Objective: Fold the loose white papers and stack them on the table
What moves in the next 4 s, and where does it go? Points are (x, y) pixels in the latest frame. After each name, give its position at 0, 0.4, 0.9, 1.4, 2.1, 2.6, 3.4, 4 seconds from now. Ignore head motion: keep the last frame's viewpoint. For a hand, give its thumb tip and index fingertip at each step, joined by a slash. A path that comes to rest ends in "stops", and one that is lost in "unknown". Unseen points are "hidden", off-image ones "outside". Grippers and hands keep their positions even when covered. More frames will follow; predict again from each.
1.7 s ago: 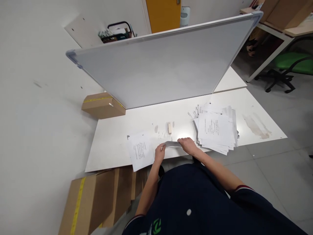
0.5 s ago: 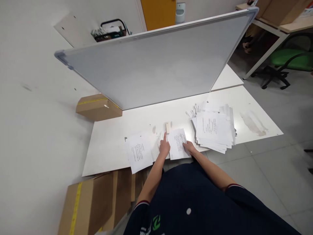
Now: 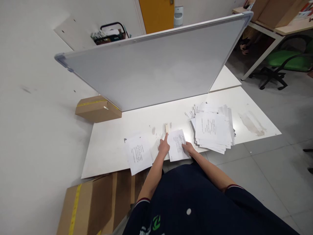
white papers with printed paragraph: (178, 145) (168, 153) (140, 155) stops
white papers with short text lines: (210, 127) (210, 127) (210, 127) (211, 127) (210, 127) (172, 147) (175, 145) (175, 148)
right hand: (182, 145)/(181, 144) (174, 152)/(173, 152) (179, 150)/(179, 152) (198, 138)/(201, 131) (197, 134)/(196, 134) (178, 149)/(177, 144) (183, 137)/(184, 142) (181, 139)/(178, 141)

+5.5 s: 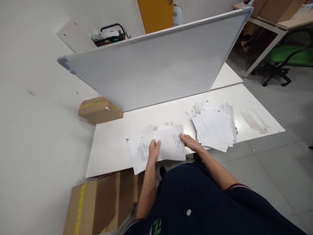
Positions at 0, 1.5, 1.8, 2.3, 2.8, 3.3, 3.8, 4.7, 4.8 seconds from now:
white papers with short text lines: (170, 143) (172, 139) (173, 141) (172, 140) (172, 139) (173, 141) (173, 141) (179, 145) (179, 144)
left hand: (161, 141)/(158, 145) (163, 141)/(164, 143) (164, 142)/(165, 143) (165, 140)/(165, 141) (164, 141)/(165, 139) (166, 146)/(161, 140) (166, 146)/(163, 141) (165, 146)/(163, 142) (166, 144)/(164, 138)
right hand: (180, 135)/(177, 140) (180, 139)/(178, 137) (181, 140)/(178, 139) (180, 138)/(178, 136) (179, 139)/(178, 139) (183, 140)/(180, 141) (184, 140)/(181, 140) (183, 145)/(183, 145) (183, 144)/(183, 144)

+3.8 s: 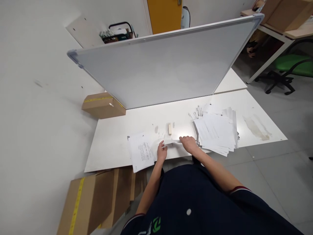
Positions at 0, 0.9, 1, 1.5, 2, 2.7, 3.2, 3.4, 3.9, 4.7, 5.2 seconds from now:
white papers with short text lines: (174, 142) (180, 146) (180, 145) (180, 145) (166, 151) (142, 151) stops
mostly blank white papers: (213, 131) (213, 131) (213, 131) (213, 131) (213, 131) (213, 131) (213, 129) (209, 127) (194, 130) (175, 138) (173, 140)
left hand: (166, 146)/(163, 141) (166, 146)/(164, 142) (166, 144)/(164, 138) (169, 142)/(168, 135) (159, 151)/(158, 155) (137, 151)/(128, 150) (158, 151)/(154, 145) (160, 150)/(156, 144) (172, 142)/(167, 137) (167, 141)/(165, 134) (166, 143)/(166, 141)
right hand: (184, 141)/(182, 141) (183, 146)/(183, 147) (183, 145)/(183, 146) (183, 145)/(182, 145) (175, 151)/(176, 152) (201, 135)/(204, 131) (200, 132)/(201, 131) (204, 131)/(201, 133) (200, 133)/(198, 135) (187, 137)/(183, 136) (181, 140)/(179, 138)

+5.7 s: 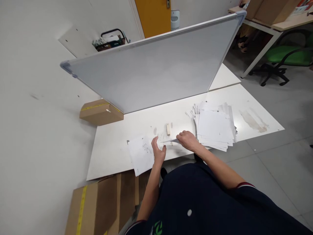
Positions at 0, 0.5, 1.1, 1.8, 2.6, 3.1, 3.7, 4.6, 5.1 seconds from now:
mostly blank white papers: (170, 141) (171, 146) (180, 148) (180, 145) (180, 144) (178, 147) (144, 158) stops
white papers with dark stripe: (213, 126) (213, 126) (213, 126) (213, 126) (213, 126) (213, 126) (213, 126) (209, 122) (174, 137)
left hand: (165, 145)/(159, 137) (166, 149)/(167, 146) (162, 145)/(162, 144) (167, 142)/(166, 134) (168, 141)/(168, 134) (169, 143)/(166, 142) (136, 157)/(132, 157) (167, 149)/(163, 144) (165, 139)/(167, 138)
right hand: (180, 139)/(179, 140) (179, 145)/(177, 144) (184, 145)/(184, 145) (185, 143)/(184, 143) (184, 142)/(184, 142) (182, 145)/(182, 145) (197, 131)/(199, 128) (201, 130)/(199, 130) (188, 135)/(186, 136)

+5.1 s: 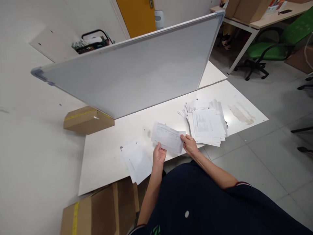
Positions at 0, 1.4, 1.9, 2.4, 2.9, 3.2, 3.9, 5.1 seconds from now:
white papers with dark stripe: (168, 138) (161, 146) (163, 144) (164, 148) (166, 143) (165, 143) (167, 141) (165, 147)
left hand: (159, 142)/(161, 140) (153, 143)/(154, 148) (147, 144)/(150, 146) (153, 143)/(148, 142) (160, 145)/(159, 143) (158, 144)/(157, 142) (159, 144)/(157, 140) (160, 151)/(161, 148)
right hand: (182, 135)/(180, 136) (173, 139)/(171, 139) (178, 133)/(178, 136) (169, 144)/(167, 143) (171, 141)/(171, 142) (171, 140)/(170, 140) (175, 141)/(174, 142) (173, 144)/(173, 144)

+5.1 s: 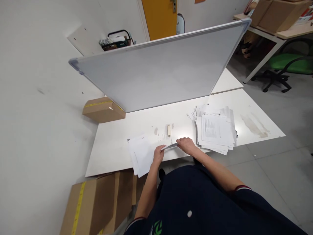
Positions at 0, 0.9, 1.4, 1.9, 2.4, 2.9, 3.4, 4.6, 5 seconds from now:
white papers with dark stripe: (170, 146) (180, 145) (181, 144) (182, 145) (169, 153) (142, 156) stops
white papers with printed form: (216, 129) (216, 129) (216, 129) (216, 129) (216, 129) (216, 129) (214, 127) (175, 144) (174, 146)
left hand: (164, 149)/(166, 146) (167, 144)/(166, 138) (169, 141)/(170, 134) (169, 143)/(170, 135) (162, 151)/(161, 152) (135, 154)/(125, 153) (156, 151)/(152, 145) (163, 140)/(164, 138) (162, 140)/(162, 137)
right hand: (179, 145)/(179, 144) (185, 145)/(184, 146) stops

